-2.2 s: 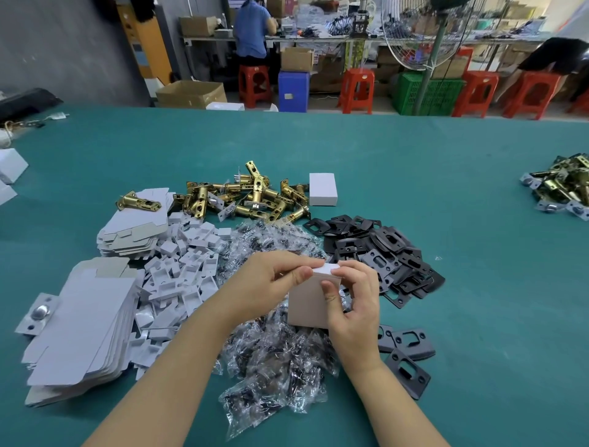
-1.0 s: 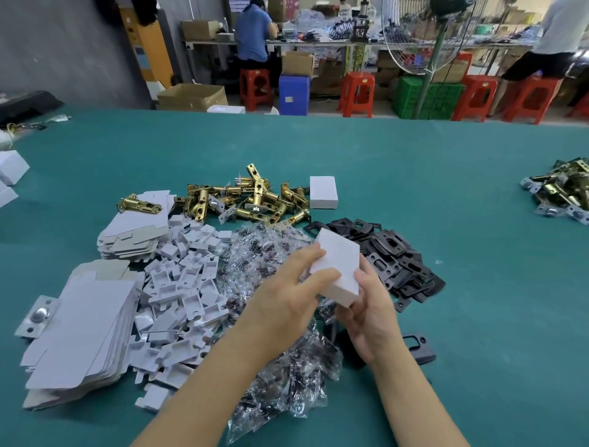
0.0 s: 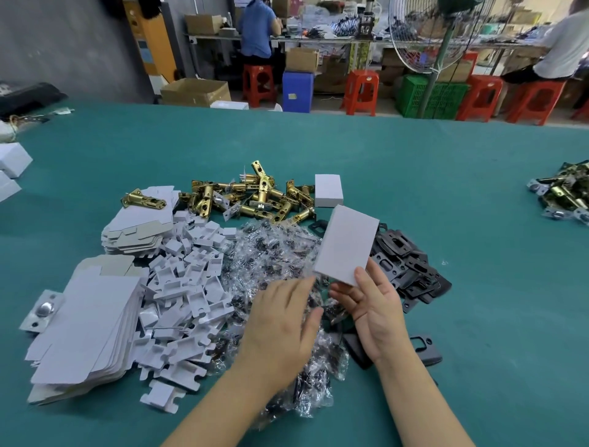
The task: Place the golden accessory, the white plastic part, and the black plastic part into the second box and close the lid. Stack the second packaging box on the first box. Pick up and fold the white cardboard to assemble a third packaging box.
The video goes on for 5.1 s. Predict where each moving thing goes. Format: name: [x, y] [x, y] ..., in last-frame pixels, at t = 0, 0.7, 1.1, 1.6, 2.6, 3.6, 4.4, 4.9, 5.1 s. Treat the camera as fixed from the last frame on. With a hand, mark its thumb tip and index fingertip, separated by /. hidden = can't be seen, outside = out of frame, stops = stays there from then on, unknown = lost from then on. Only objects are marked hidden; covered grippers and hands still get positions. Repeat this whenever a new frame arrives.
small white cardboard box: [346, 245] [352, 244] [353, 192] [329, 182] stops
white folding cardboard box: [83, 321] [83, 321] [83, 321] [83, 321] [83, 321] [105, 329] [279, 243] [331, 284] [336, 280]
left hand: [316, 308]/[310, 279] [316, 275]/[308, 277] [314, 261]/[313, 259] [314, 252]/[316, 251] [309, 247]/[313, 251] [133, 277]/[119, 274] [257, 230]/[261, 217] [332, 260]/[336, 249] [334, 276]/[337, 247]
right hand: [352, 271]/[348, 255] [363, 270]/[359, 253] [363, 204]/[359, 206] [345, 186]/[345, 193] [325, 271]/[321, 262] [321, 289]/[314, 282] [322, 277]/[305, 281] [332, 263]/[310, 259] [340, 268]/[316, 267]

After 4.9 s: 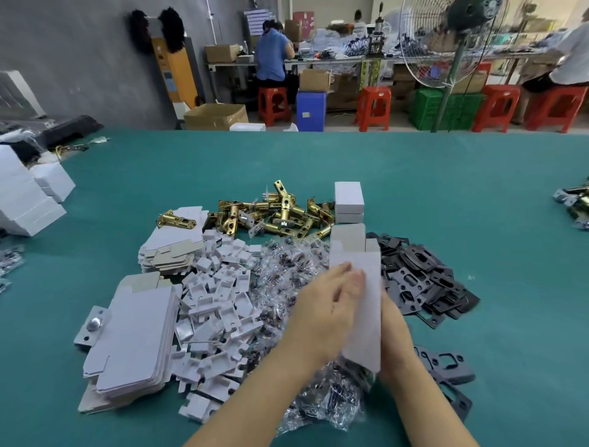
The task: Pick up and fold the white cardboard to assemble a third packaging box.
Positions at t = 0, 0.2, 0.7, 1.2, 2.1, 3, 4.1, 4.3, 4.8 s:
white folding cardboard box: [359, 300] [363, 296] [353, 297] [358, 303] [341, 299] [333, 311] [329, 334] [331, 337] [339, 356]
left hand: [360, 277]/[362, 266] [361, 292]/[362, 263] [354, 290]/[335, 237] [358, 297]/[346, 257] [332, 273]/[340, 261] [331, 287]/[327, 270] [322, 280]/[313, 270] [322, 283]/[328, 273] [334, 289]/[347, 295]
right hand: [359, 279]/[336, 276] [366, 284]/[342, 283] [378, 278]/[336, 278] [377, 286]/[336, 285] [349, 291]/[341, 285] [354, 292]/[356, 265] [350, 295]/[359, 276] [351, 295]/[348, 281] [342, 299]/[336, 289]

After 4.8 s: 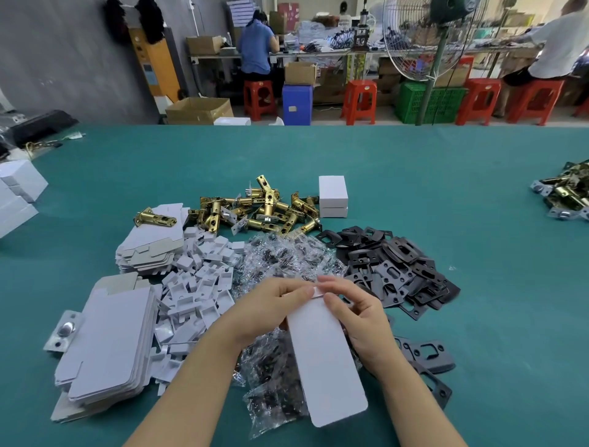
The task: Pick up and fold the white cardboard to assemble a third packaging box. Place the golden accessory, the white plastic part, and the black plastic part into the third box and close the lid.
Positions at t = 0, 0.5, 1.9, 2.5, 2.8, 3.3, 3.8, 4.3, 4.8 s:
white folding cardboard box: [324, 350] [320, 327] [327, 333] [312, 302] [327, 273] [315, 281] [315, 281] [339, 268] [333, 272]
left hand: [315, 285]/[328, 290] [296, 263]/[311, 257] [315, 288]/[322, 255] [292, 279]/[301, 284] [285, 273]/[298, 284] [300, 295]/[310, 274] [297, 296]/[305, 271] [266, 241]/[271, 239] [272, 205]/[266, 190]
right hand: [324, 294]/[317, 284] [323, 298]/[316, 272] [328, 302]/[316, 280] [314, 322]/[309, 279] [333, 290]/[331, 275] [324, 296]/[325, 266] [323, 296]/[320, 269] [346, 279]/[350, 266] [338, 284]/[342, 268]

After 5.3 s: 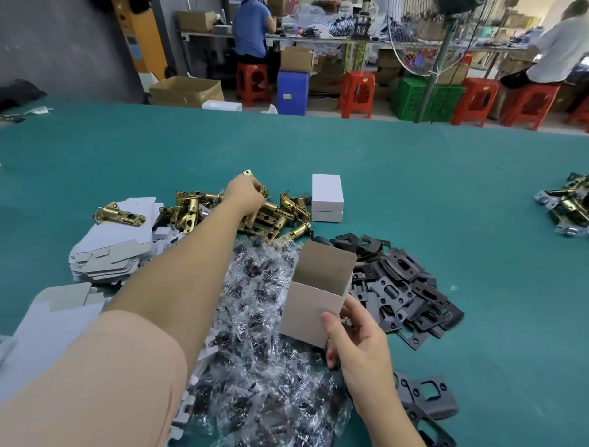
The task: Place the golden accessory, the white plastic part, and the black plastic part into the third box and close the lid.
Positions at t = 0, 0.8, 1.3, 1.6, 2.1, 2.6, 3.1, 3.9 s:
white folding cardboard box: [316, 300] [310, 312] [310, 312] [313, 312] [313, 307] stops
golden door latch: [252, 216] [323, 283] hidden hidden hidden hidden hidden hidden
left hand: [257, 201]/[260, 190] [312, 262]/[340, 235] [324, 264]/[331, 268] [315, 265]/[325, 271] [276, 241]/[275, 253] [175, 267]/[193, 246] [199, 266]/[197, 255] [242, 199]/[249, 197]

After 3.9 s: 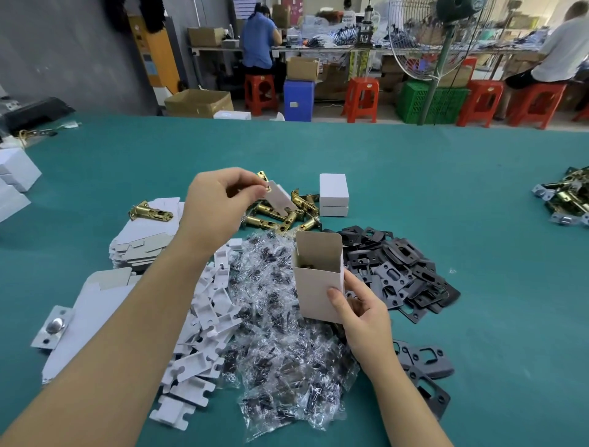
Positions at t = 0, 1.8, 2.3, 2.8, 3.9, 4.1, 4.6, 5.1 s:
white folding cardboard box: [319, 282] hidden [314, 282] [314, 245] [324, 288] [321, 290] [324, 285] [327, 280]
black strike plate: [430, 394] hidden [447, 373] [362, 260] [328, 260] hidden hidden hidden

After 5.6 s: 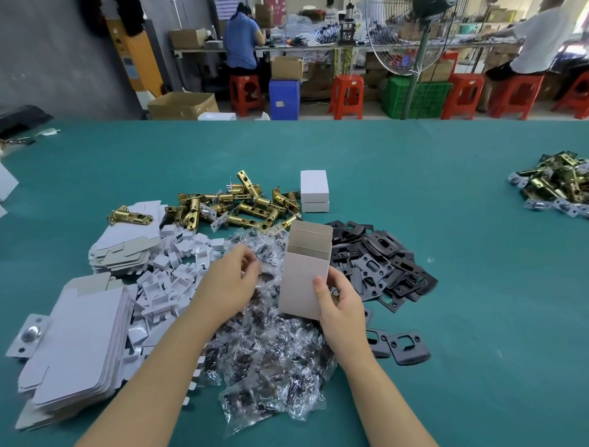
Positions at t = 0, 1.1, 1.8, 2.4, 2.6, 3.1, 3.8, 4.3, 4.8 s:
white folding cardboard box: [305, 275] [297, 283] [294, 284] [297, 282] [295, 281] [299, 286] [300, 292] [301, 296] [301, 297]
small clear bag of screws: [262, 275] [299, 251] hidden hidden hidden hidden hidden hidden hidden
left hand: [257, 263]/[258, 266] [293, 245]/[302, 236] [292, 248]/[285, 263] [290, 257]/[298, 257] [260, 235]/[269, 217] [288, 254]/[297, 240] [295, 265]/[301, 265] [302, 274]/[311, 254] [302, 271]/[317, 259]
right hand: [318, 276]/[315, 264] [308, 281]/[307, 265] [305, 282]/[304, 264] [309, 285]/[318, 253] [312, 284]/[313, 257] [319, 281]/[311, 258] [325, 276]/[328, 260] [320, 277]/[316, 261] [324, 274]/[322, 257]

